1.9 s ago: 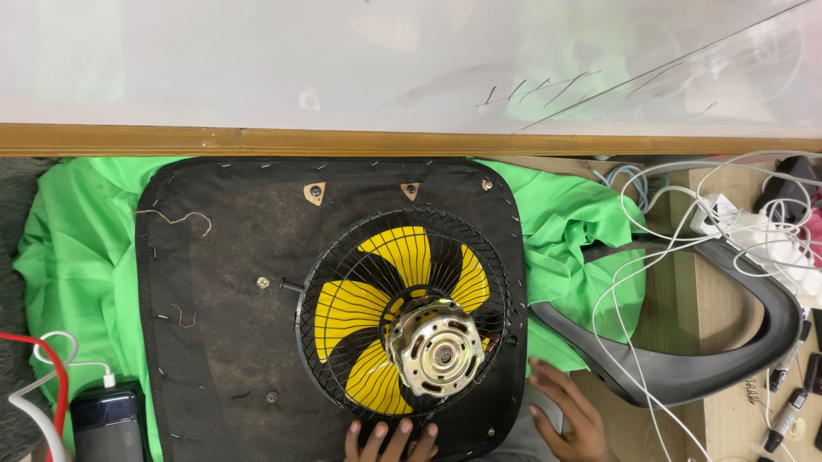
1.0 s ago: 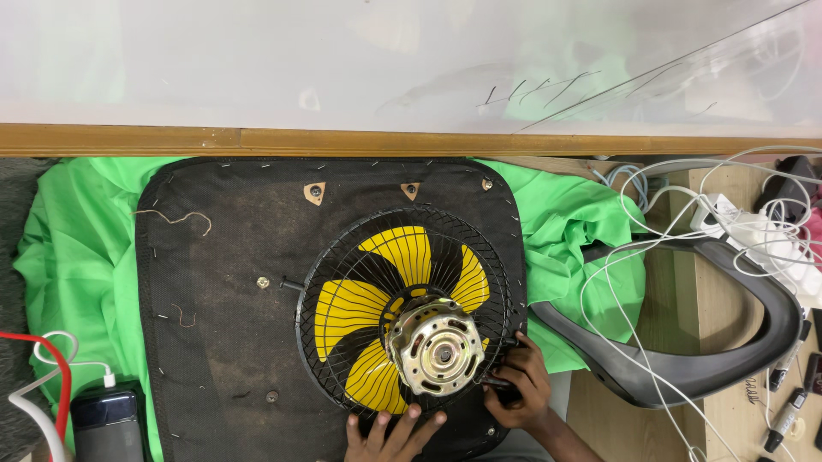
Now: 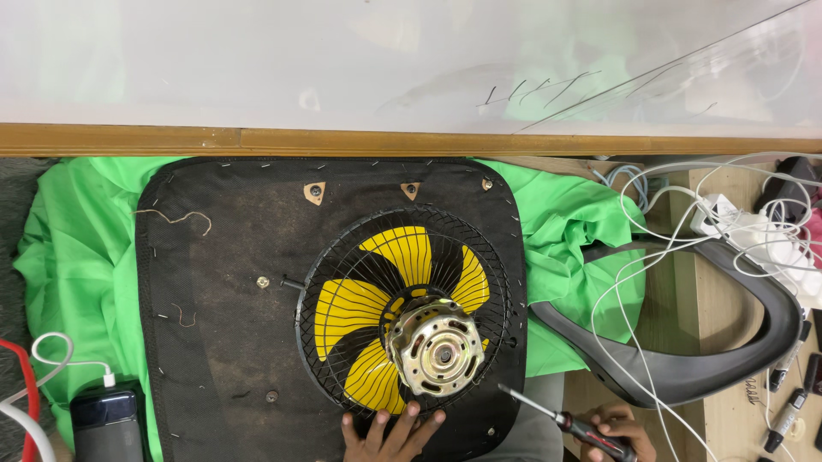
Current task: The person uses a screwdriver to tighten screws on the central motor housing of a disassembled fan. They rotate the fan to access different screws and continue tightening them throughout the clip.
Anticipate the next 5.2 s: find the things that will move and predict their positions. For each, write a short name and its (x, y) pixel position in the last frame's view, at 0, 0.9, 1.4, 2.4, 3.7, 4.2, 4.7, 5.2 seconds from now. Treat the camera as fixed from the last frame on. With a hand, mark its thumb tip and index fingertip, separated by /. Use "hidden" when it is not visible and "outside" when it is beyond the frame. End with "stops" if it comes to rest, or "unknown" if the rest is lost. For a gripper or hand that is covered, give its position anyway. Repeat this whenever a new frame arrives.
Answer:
fan with yellow blades, black cage and metal motor: (411, 321) (384, 290) stops
screwdriver with black and red handle: (569, 424) (487, 347) (486, 345) (488, 345) (486, 346) (486, 347) (503, 354) (534, 391)
left hand: (418, 421)/(439, 412) (403, 394)/(419, 375) (418, 373)/(412, 369) stops
right hand: (586, 440)/(598, 426) (505, 363)/(505, 347) (515, 362)/(508, 343) (514, 362)/(513, 338) (515, 368)/(518, 340) (514, 365)/(516, 341) (537, 376)/(533, 357) (573, 426)/(569, 403)

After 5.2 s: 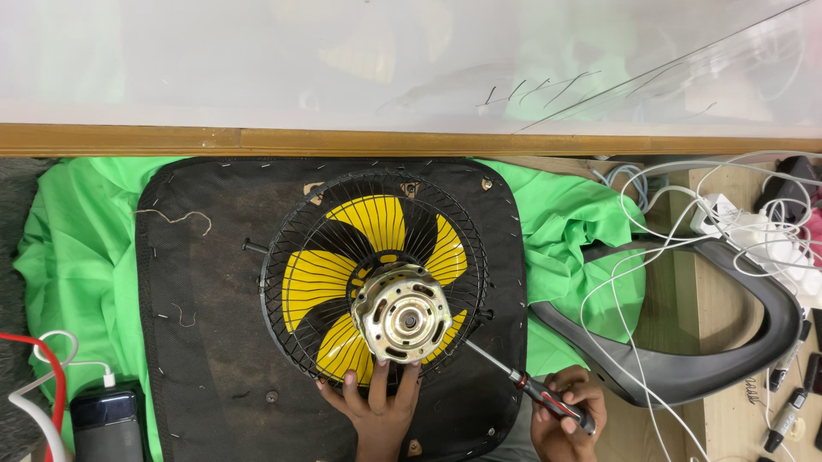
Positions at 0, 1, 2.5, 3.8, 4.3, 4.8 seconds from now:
fan with yellow blades, black cage and metal motor: (381, 287) (378, 287) (374, 294) (412, 320) (428, 328) (427, 327)
screwdriver with black and red handle: (533, 388) (485, 343) (482, 339) (527, 375) (508, 400) (509, 397)
left hand: (420, 368)/(412, 359) (418, 343)/(345, 287) (425, 350)/(328, 327) (451, 349)/(393, 322) (451, 357)/(411, 340) (450, 357)/(411, 340)
right hand: (571, 421)/(567, 399) (507, 366)/(499, 337) (505, 365)/(499, 337) (478, 379)/(486, 336) (444, 412)/(503, 329) (447, 409)/(506, 332)

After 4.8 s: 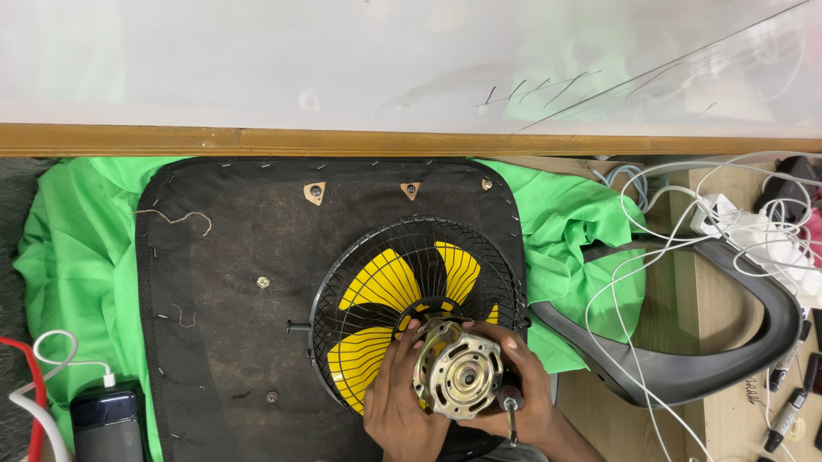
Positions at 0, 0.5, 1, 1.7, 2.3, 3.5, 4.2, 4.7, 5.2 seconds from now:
fan with yellow blades, black cage and metal motor: (428, 331) (429, 332) (430, 333) (430, 334) (430, 335) (421, 322) (409, 305) stops
screwdriver with black and red handle: (510, 403) (517, 404) (515, 401) (517, 379) (515, 380) (529, 379) (494, 369) (498, 361) (499, 359)
left hand: (451, 361)/(411, 344) (448, 364)/(401, 341) (446, 364)/(409, 338) (441, 363)/(411, 345) (448, 365)/(412, 348) (445, 361)/(425, 337) (463, 357)/(405, 325) (460, 358)/(374, 346) (459, 363)/(389, 336)
right hand: (448, 413)/(507, 338) (457, 418)/(507, 340) (463, 409)/(481, 339) (469, 410)/(489, 336) (466, 412)/(487, 334) (542, 398)/(537, 360) (509, 386)/(505, 361) (512, 380)/(507, 353) (513, 376)/(507, 348)

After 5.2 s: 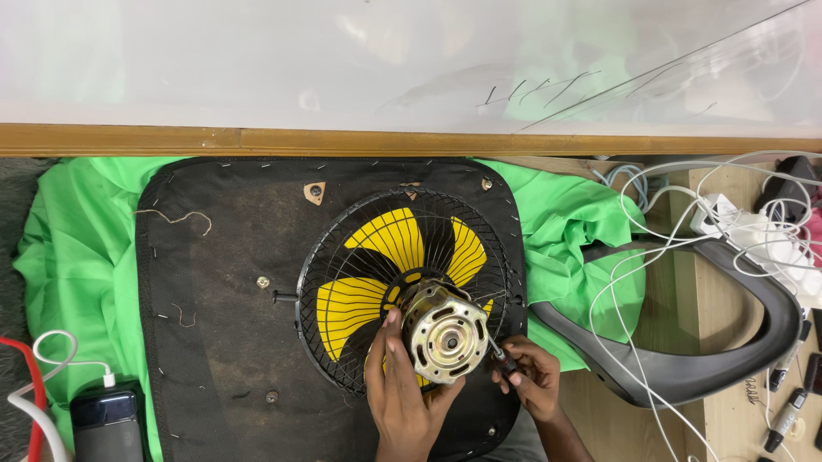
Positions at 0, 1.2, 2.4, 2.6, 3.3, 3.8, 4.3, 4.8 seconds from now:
fan with yellow blades, black cage and metal motor: (414, 304) (414, 303) (410, 298) (409, 296) (410, 296) (405, 303) (369, 317) (370, 318)
screwdriver with black and red handle: (501, 357) (501, 364) (505, 377) (503, 370) (517, 369) (517, 360) (491, 342) (493, 342)
left hand: (461, 360)/(392, 333) (464, 363)/(446, 334) (423, 349)/(442, 323) (422, 348)/(440, 316) (429, 350)/(439, 318) (437, 354)/(434, 327) (419, 356)/(390, 342) (420, 354)/(391, 345)
right hand: (515, 374)/(509, 346) (516, 381)/(508, 352) (521, 389)/(512, 368) (518, 383)/(510, 363) (528, 384)/(531, 364) (528, 369)/(533, 356) (520, 352)/(521, 333) (529, 354)/(531, 335)

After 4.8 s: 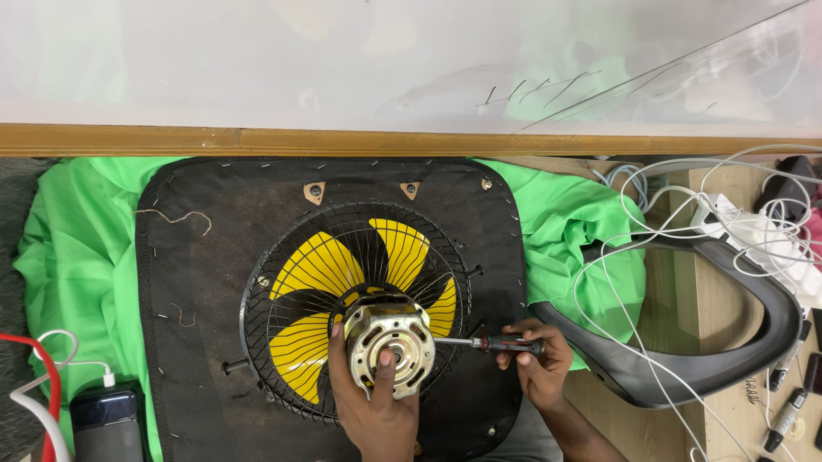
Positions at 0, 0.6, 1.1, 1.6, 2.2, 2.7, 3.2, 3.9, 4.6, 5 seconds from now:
screwdriver with black and red handle: (489, 343) (502, 352) (478, 379) (475, 388) (476, 401) (472, 405) (467, 401) stops
left hand: (415, 355)/(385, 346) (413, 357)/(385, 346) (408, 362)/(384, 340) (408, 362)/(387, 341) (414, 373)/(394, 344) (420, 375)/(393, 338) stops
right hand: (525, 354)/(527, 336) (546, 375)/(543, 344) (485, 401)/(493, 365) (493, 404)/(469, 378) (485, 421)/(476, 385) (483, 412)/(454, 411) (470, 420)/(450, 406) (469, 423)/(449, 407) (458, 415)/(459, 424) (455, 414)/(458, 419)

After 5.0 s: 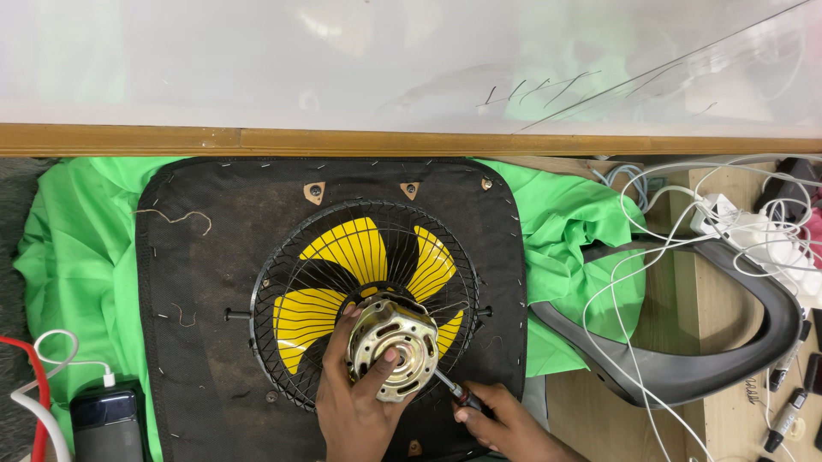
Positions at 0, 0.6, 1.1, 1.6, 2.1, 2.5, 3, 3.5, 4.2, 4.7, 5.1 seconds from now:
screwdriver with black and red handle: (466, 398) (465, 398) (466, 403) (479, 410) (475, 396) (478, 388) (475, 393) (480, 400) (481, 377) stops
left hand: (425, 375)/(397, 342) (427, 373)/(394, 343) (422, 376)/(397, 343) (421, 374)/(396, 344) (417, 359)/(392, 342) stops
right hand: (456, 415)/(459, 420) (455, 417)/(452, 411) (462, 421)/(457, 428) (483, 421)/(480, 434) (473, 409)/(476, 423) (474, 408)/(477, 412) (470, 413)/(472, 390) (483, 416)/(483, 426) (481, 394)/(484, 406) (482, 397)/(486, 384) (477, 394)/(489, 392)

